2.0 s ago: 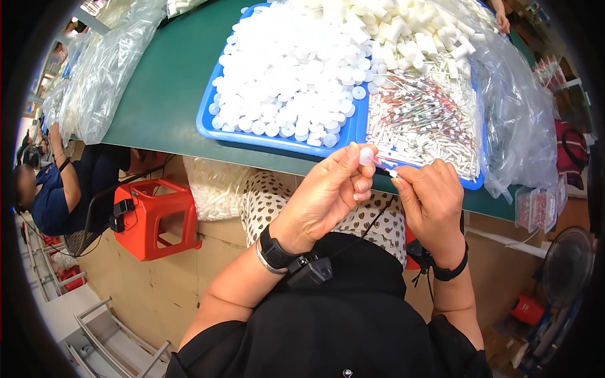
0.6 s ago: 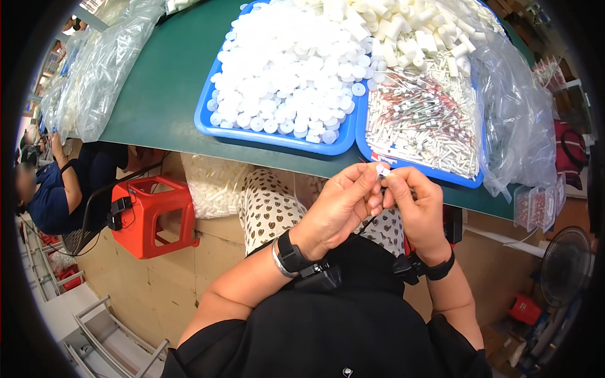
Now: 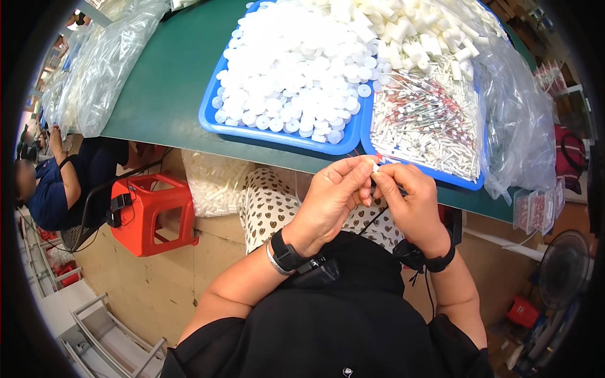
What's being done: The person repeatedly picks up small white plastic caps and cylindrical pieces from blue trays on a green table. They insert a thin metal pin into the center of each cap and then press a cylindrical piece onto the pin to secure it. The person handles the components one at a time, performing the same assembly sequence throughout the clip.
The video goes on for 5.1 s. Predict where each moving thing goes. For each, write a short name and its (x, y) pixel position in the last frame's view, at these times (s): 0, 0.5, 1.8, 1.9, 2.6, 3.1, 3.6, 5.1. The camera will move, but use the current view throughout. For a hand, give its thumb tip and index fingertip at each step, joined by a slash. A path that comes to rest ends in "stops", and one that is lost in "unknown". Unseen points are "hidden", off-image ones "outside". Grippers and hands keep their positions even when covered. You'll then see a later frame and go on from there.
translucent white round cap: (371, 164) (369, 161) (376, 143) (381, 148) (357, 139) (376, 143) (391, 151) (368, 173)
thin white pin with wire leads: (375, 168) (387, 174) (384, 148) (388, 152) (374, 153) (395, 165) (406, 174) (395, 202)
small white sleeve: hidden hidden (393, 154) (391, 154) (377, 155) (394, 164) (406, 174) hidden
white foam cylinder: hidden hidden hidden hidden hidden (443, 105) (412, 152) (383, 189)
left hand: (363, 161)/(377, 163) (357, 157)/(370, 151) (366, 144)/(374, 126) (372, 150)/(380, 131) (344, 133)/(362, 132) (361, 132)/(383, 137) (378, 140)/(397, 147) (381, 175)/(392, 169)
right hand: (379, 175)/(379, 176) (391, 140)/(394, 140) (397, 157)/(396, 152) (394, 159)/(386, 159) (428, 69)/(430, 59) (436, 114)/(443, 106) (407, 158)/(411, 144) (498, 180)/(495, 172)

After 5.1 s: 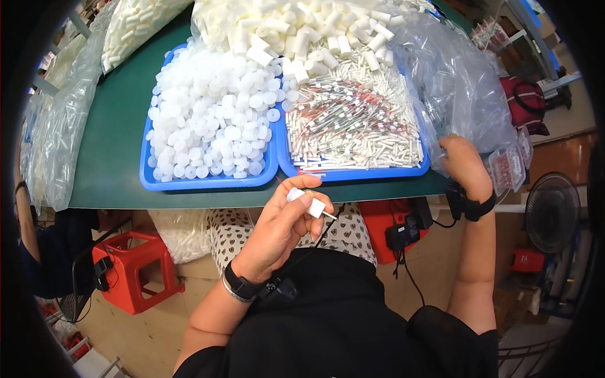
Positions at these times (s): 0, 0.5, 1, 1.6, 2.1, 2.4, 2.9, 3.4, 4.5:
translucent white round cap: (293, 195) (293, 193) (299, 205) (298, 204) (298, 194) (286, 188) (287, 186) (287, 184) hidden
thin white pin with wire leads: (327, 215) (334, 199) hidden hidden hidden hidden hidden hidden hidden
white foam cylinder: (311, 206) (316, 197) (316, 206) (309, 204) (309, 195) (297, 191) (298, 200) (297, 193) (291, 208)
clear plastic tube: hidden (357, 197) (339, 208) hidden hidden hidden hidden hidden hidden
left hand: (305, 193)/(316, 183) (305, 184)/(316, 185) (326, 213)/(325, 180) (315, 202)/(325, 174) (289, 181)/(317, 164) (267, 177)/(303, 160) (273, 185)/(303, 164) (264, 182)/(297, 160) (271, 189)/(306, 176)
right hand: (449, 155)/(443, 148) (364, 205)/(363, 182) (330, 212)/(323, 196) (313, 210)/(308, 195) (307, 201)/(305, 184) (295, 197)/(296, 181) (296, 205)/(296, 191) (301, 184)/(285, 203) (287, 217)/(292, 202)

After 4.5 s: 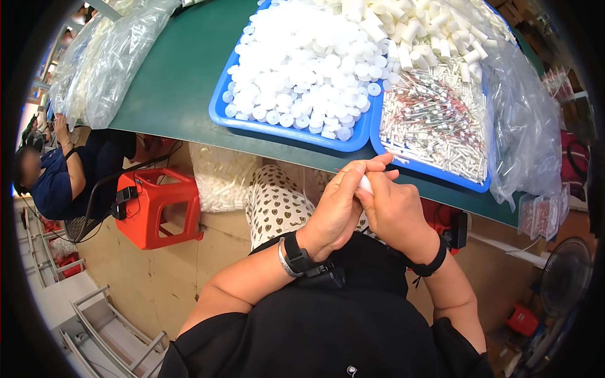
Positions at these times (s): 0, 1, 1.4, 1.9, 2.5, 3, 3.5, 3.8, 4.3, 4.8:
translucent white round cap: hidden hidden hidden (364, 145) (372, 162) (382, 171) (371, 162) (366, 159) (354, 140) (373, 153)
thin white pin with wire leads: hidden hidden (427, 133) (407, 171) (399, 175) (388, 174) (386, 178) (381, 173) (375, 152) (383, 159)
left hand: (355, 159)/(389, 158) (347, 137)/(350, 130) (344, 127)/(344, 120) (353, 131)/(365, 132) (360, 153)/(375, 150) (373, 170)/(388, 165) (362, 157)/(375, 152) (359, 151)/(370, 146) (342, 134)/(356, 127) (366, 150)/(375, 135)
right hand: (357, 192)/(367, 179) (418, 139)/(419, 137) (428, 140)/(430, 132) (413, 177)/(420, 172) (410, 183)/(414, 176) (393, 181)/(389, 184) (402, 154)/(401, 156) (395, 138)/(405, 143) (407, 168)/(409, 164) (398, 167)/(398, 165)

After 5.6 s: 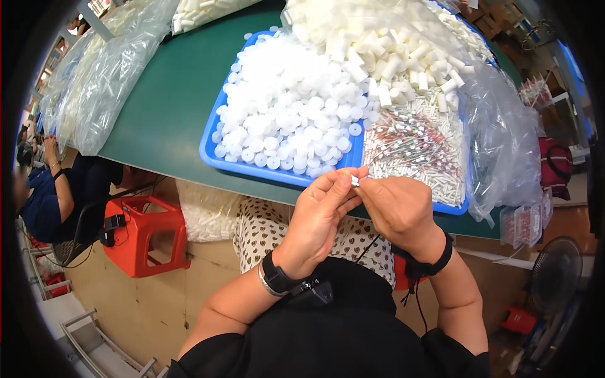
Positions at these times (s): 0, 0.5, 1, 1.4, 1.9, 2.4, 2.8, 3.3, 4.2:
translucent white round cap: (354, 180) (333, 158) (332, 160) (332, 159) (333, 176) (360, 188) (372, 212) (363, 206) (364, 220)
thin white pin with wire leads: (357, 183) (348, 167) (348, 171) (348, 169) (350, 187) (374, 207) (382, 230) (378, 223) (392, 242)
small white sleeve: (356, 178) (345, 165) (346, 169) (346, 167) (349, 187) (372, 205) (382, 230) (378, 223) hidden
white foam cylinder: hidden hidden hidden (452, 141) (454, 149) (461, 153) (392, 213) (372, 218) (383, 232)
left hand: (342, 171)/(358, 173) (322, 149)/(341, 150) (319, 151)/(339, 156) (320, 149)/(340, 153) (320, 167)/(339, 166) (347, 181)/(366, 179) (370, 212)/(379, 203) (359, 205)/(370, 200) (377, 221)/(381, 221)
right hand: (367, 193)/(368, 188) (372, 40)/(368, 25) (362, 41)/(360, 30) (393, 54)/(396, 32) (454, 141)/(452, 130) (448, 162)/(450, 150) (387, 222)/(383, 208) (373, 228)/(382, 221) (476, 188)/(484, 184)

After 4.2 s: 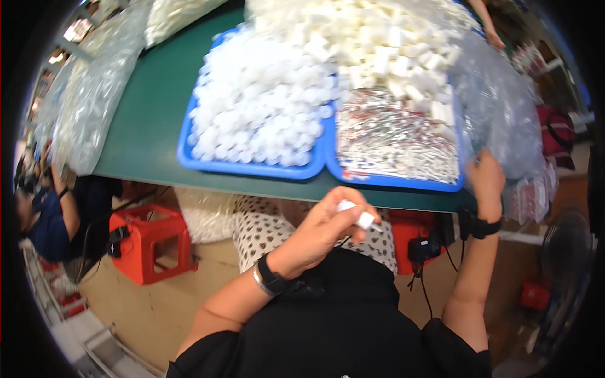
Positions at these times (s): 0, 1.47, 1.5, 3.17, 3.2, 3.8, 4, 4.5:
translucent white round cap: (344, 206) (323, 197) (323, 197) (329, 201) (329, 201) (316, 225) hidden hidden
thin white pin with wire leads: (376, 228) (359, 196) (359, 196) hidden hidden hidden hidden hidden
white foam cylinder: (362, 218) (340, 197) (341, 197) (335, 209) (335, 209) (321, 227) hidden hidden
left hand: (357, 206)/(362, 205) (338, 192)/(342, 188) (339, 193)/(343, 188) (314, 193)/(351, 181) (313, 193)/(349, 181) (308, 208)/(326, 213) (298, 206)/(311, 210) (309, 150)/(309, 133)
right hand: (473, 161)/(481, 157) (357, 216)/(361, 195) (357, 215)/(362, 193) (331, 214)/(334, 203) (331, 213)/(333, 204) (318, 234)/(326, 215) (330, 231)/(337, 213) (392, 158)/(394, 156)

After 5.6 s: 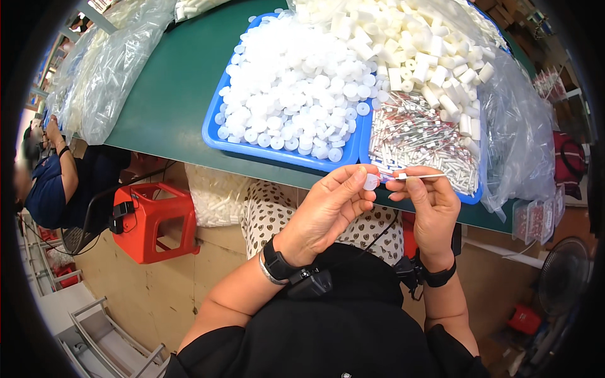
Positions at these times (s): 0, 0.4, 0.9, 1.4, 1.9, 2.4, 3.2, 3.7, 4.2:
translucent white round cap: (371, 181) (372, 187) (368, 181) (377, 188) (374, 186) (365, 181) (368, 178) (365, 175) (366, 169)
thin white pin with wire leads: (412, 177) (410, 182) (403, 197) (383, 191) (378, 190) (381, 197) (384, 193) (383, 190) (386, 178)
left hand: (357, 170)/(372, 169) (365, 176)/(376, 175) (356, 171)/(368, 169) (368, 182)/(380, 176) (367, 182)/(379, 178) (354, 173)/(368, 172) (357, 168)/(371, 169) (354, 166)/(369, 168) (357, 162)/(368, 160)
right hand: (412, 179)/(406, 170) (404, 185)/(403, 174) (393, 198)/(399, 190) (389, 198)/(392, 194) (379, 198)/(380, 196) (446, 175)/(440, 163) (444, 169)/(442, 164) (443, 165)/(443, 163) (410, 194)/(414, 189)

